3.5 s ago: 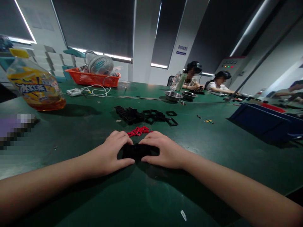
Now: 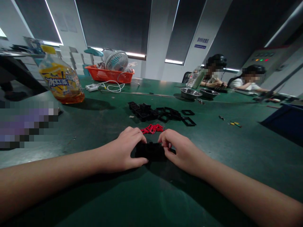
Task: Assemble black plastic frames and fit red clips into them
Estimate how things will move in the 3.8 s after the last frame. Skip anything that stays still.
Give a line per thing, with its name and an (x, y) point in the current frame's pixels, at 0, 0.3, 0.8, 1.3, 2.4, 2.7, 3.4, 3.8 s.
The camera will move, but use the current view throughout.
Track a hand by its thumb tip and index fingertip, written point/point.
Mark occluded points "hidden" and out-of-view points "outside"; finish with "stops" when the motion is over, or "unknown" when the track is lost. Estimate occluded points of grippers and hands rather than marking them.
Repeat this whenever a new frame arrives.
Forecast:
right hand: (169, 148)/(164, 148) (168, 147)/(163, 148) (167, 147)/(164, 142) (157, 160)/(153, 144) (158, 158)/(154, 147) stops

